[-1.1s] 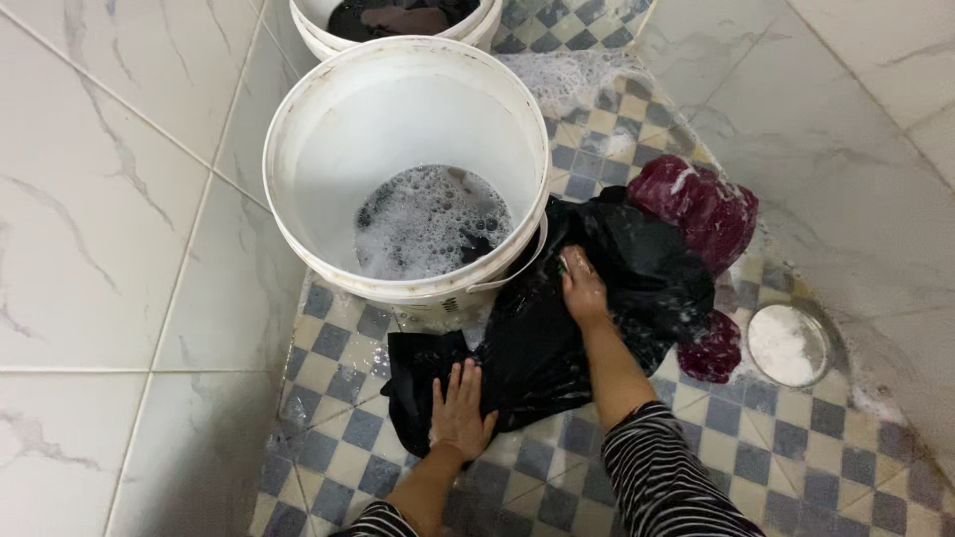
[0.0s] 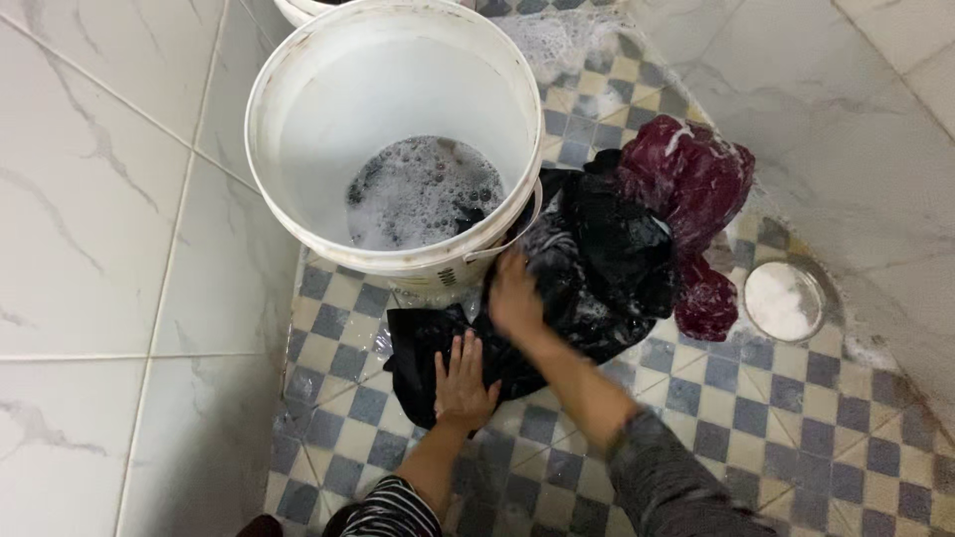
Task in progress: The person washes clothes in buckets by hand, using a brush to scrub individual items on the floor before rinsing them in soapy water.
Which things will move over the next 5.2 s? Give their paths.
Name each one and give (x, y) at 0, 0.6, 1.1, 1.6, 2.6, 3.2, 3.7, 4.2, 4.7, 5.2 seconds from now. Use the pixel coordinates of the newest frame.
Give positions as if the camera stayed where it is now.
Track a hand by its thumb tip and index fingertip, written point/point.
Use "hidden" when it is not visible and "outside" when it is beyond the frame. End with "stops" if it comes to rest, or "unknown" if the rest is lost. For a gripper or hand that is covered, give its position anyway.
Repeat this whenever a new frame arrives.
wet black garment: (549, 295) (554, 296) (557, 299) (560, 301) (548, 307) (552, 362) (650, 249) (502, 346) (498, 362) (500, 353)
scrub brush with green bristles: (509, 268) (499, 341) (500, 354) (507, 356) (607, 305) (688, 429) (855, 250) (609, 293) (630, 326) (600, 305)
left hand: (499, 380)/(478, 336) (507, 387)/(490, 342) (505, 390)/(492, 340) (511, 400)/(489, 344) (517, 378)/(496, 336) (626, 329)/(636, 331) (527, 309)/(532, 302) (527, 376)/(509, 313) (483, 425)/(467, 406) (482, 399)/(468, 354)
right hand: (497, 279)/(508, 250) (500, 357)/(492, 339) (506, 375)/(498, 353) (504, 378)/(493, 350) (596, 330)/(623, 310) (689, 430)/(668, 406) (870, 251)/(855, 216) (593, 304)/(618, 278) (616, 312)/(632, 320) (578, 308)/(585, 291)

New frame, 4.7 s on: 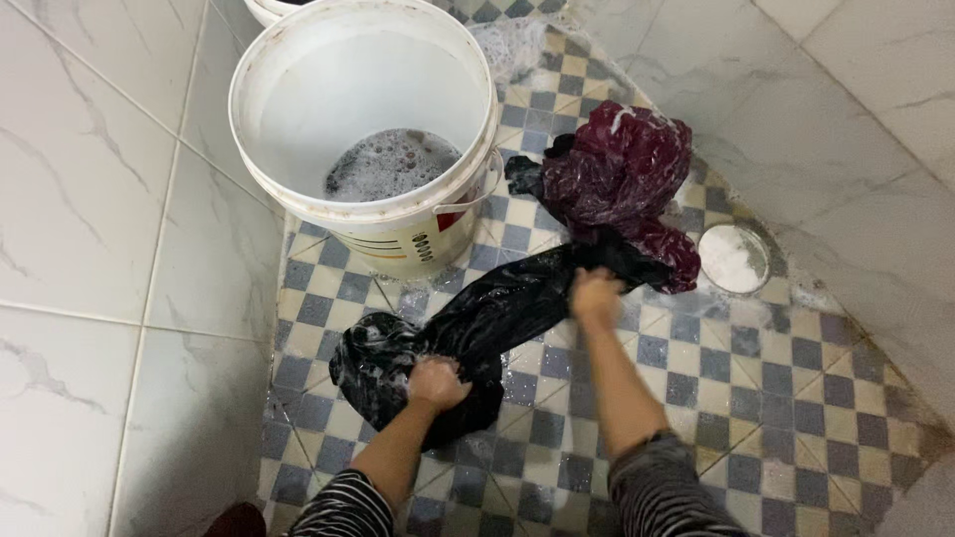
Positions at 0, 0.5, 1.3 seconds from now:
scrub brush with green bristles: (594, 283) (565, 267) (639, 246)
left hand: (469, 388)/(452, 374) (465, 364)/(449, 325) (488, 347)/(461, 313)
right hand: (580, 271)/(595, 278) (546, 270)/(550, 256) (608, 253)/(619, 243)

